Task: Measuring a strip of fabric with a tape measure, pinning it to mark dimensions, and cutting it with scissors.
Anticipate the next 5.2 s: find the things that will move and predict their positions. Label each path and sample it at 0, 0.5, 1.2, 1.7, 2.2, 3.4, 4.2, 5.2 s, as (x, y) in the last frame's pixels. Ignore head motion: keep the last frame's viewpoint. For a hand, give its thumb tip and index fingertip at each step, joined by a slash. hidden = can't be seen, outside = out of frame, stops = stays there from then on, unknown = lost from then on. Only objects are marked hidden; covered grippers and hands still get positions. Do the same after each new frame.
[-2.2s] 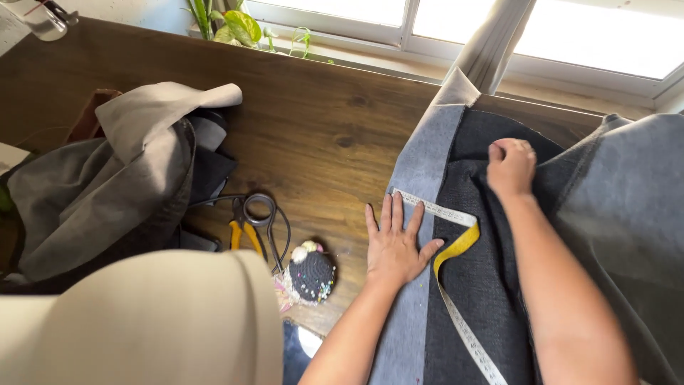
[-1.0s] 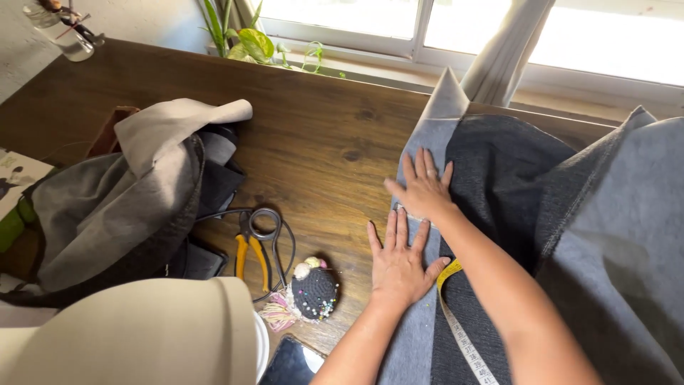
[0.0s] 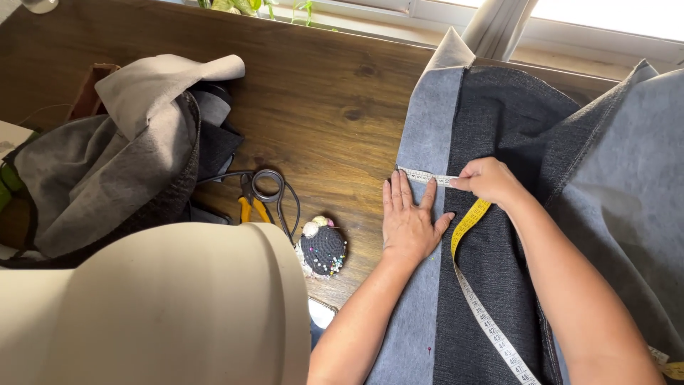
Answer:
yellow and white tape measure: (468, 221) (472, 218) (470, 220) (470, 220) (470, 221) (503, 245) stops
dark fabric with blue-grey backing: (524, 225) (524, 224) (515, 224) (514, 224) (502, 223) (529, 237) (529, 236) (562, 283)
left hand: (456, 214)/(432, 181) (455, 212)/(436, 181) (455, 215)/(435, 182) (450, 208)/(434, 182) (448, 209)/(444, 184) (435, 211)/(427, 188) (442, 204)/(431, 170) (438, 201)/(440, 171)
right hand: (453, 186)/(459, 183) (454, 185)/(460, 182) (457, 186)/(462, 181) (456, 186)/(462, 182) (463, 179)/(469, 176) (430, 169)/(432, 163) (444, 174)/(443, 169) (451, 362)/(464, 317)

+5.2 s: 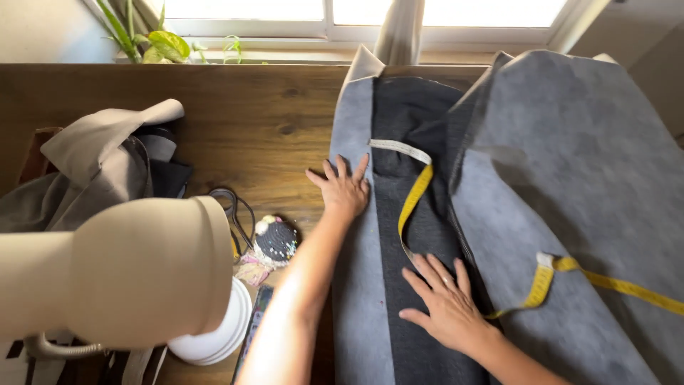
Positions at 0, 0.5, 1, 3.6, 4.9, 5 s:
yellow and white tape measure: (413, 203) (413, 203) (413, 203) (413, 203) (475, 370) (497, 380)
dark fabric with blue-grey backing: (470, 219) (473, 208) (523, 269) (443, 280) (513, 326) (522, 337)
left hand: (366, 179)/(364, 155) (350, 137)/(333, 139) (367, 216)/(352, 218) outside outside outside
right hand: (402, 305)/(403, 265) (410, 309)/(426, 262) (425, 366)/(450, 314) unknown

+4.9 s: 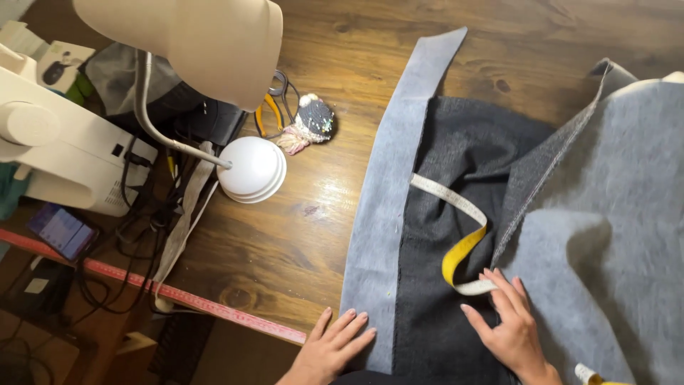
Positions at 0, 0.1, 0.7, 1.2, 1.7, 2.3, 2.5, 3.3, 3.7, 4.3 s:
yellow and white tape measure: (460, 257) (478, 269) (472, 134) (470, 120) (461, 116) (488, 132) (483, 152) (472, 144) stops
dark fabric with blue-grey backing: (508, 230) (511, 231) (507, 200) (501, 195) (493, 191) (480, 218) (480, 218) (480, 218) (475, 212) (471, 216)
left hand: (358, 351)/(371, 329) (363, 333)/(360, 305) (399, 98)/(392, 117) (387, 98)/(375, 89) (405, 135)/(390, 113) (418, 147)/(415, 151) (400, 170)/(395, 175) (381, 156)/(376, 147) (413, 193)/(394, 167) (414, 190)/(395, 164)
right hand: (471, 303)/(483, 279) (493, 284)/(502, 270) (458, 116)/(471, 106) (450, 107)/(459, 95) (449, 110)/(458, 104) (479, 88)/(484, 89) (467, 160)/(489, 158) (420, 161)/(421, 160) stops

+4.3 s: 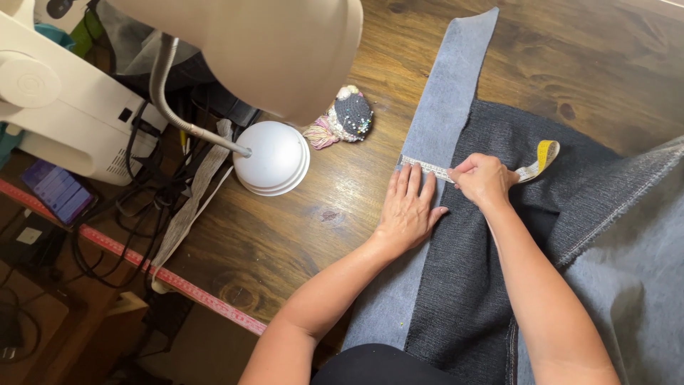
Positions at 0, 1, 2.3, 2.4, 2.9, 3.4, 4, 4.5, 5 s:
dark fabric with blue-grey backing: (508, 251) (492, 241) (499, 249) (500, 251) (505, 242) (512, 215) (497, 199) (531, 214) (545, 219)
left hand: (448, 209)/(432, 174) (446, 208)/(436, 174) (436, 195)/(438, 173) (439, 196)/(438, 172) (442, 202)/(438, 173) (435, 171)/(437, 154) (429, 108)/(428, 107) (460, 130)/(463, 108) (460, 119)/(434, 64)
right hand: (454, 172)/(455, 173) (448, 157)/(456, 154) (457, 175)/(461, 165) (457, 174)/(460, 164) (428, 176)/(417, 156) (432, 104)/(431, 84) (393, 107)/(392, 106) (341, 125)/(340, 123) (473, 126)/(475, 129)

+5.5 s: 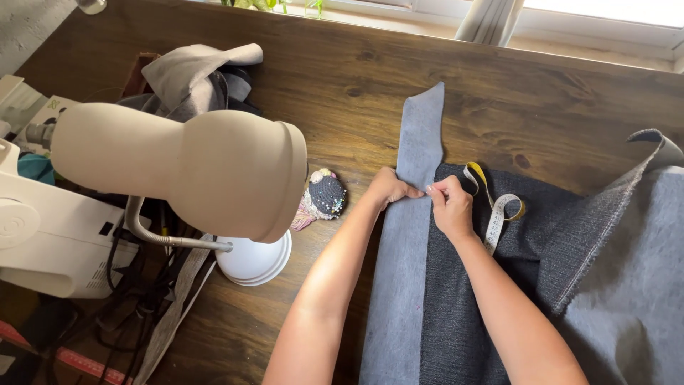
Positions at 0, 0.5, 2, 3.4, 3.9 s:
dark fabric with blue-grey backing: (524, 273) (522, 273) (563, 312) (561, 301) (579, 297)
left hand: (423, 195)/(408, 180) (425, 192)/(418, 179) (437, 294)/(427, 246) (465, 200)/(453, 170) (651, 375)/(646, 304)
right hand: (429, 187)/(435, 188) (427, 185)/(429, 183) (639, 331)/outside outside outside

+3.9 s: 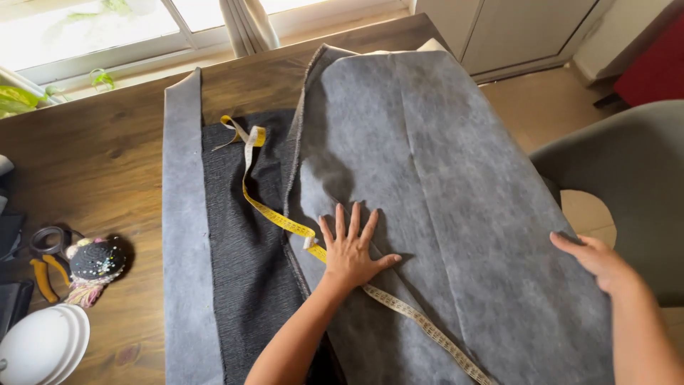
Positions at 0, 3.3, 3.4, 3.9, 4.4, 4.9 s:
dark fabric with blue-grey backing: (374, 225) outside outside outside outside outside
left hand: (398, 261)/(375, 211) outside outside outside outside outside
right hand: (549, 233)/(557, 243) outside outside outside outside outside

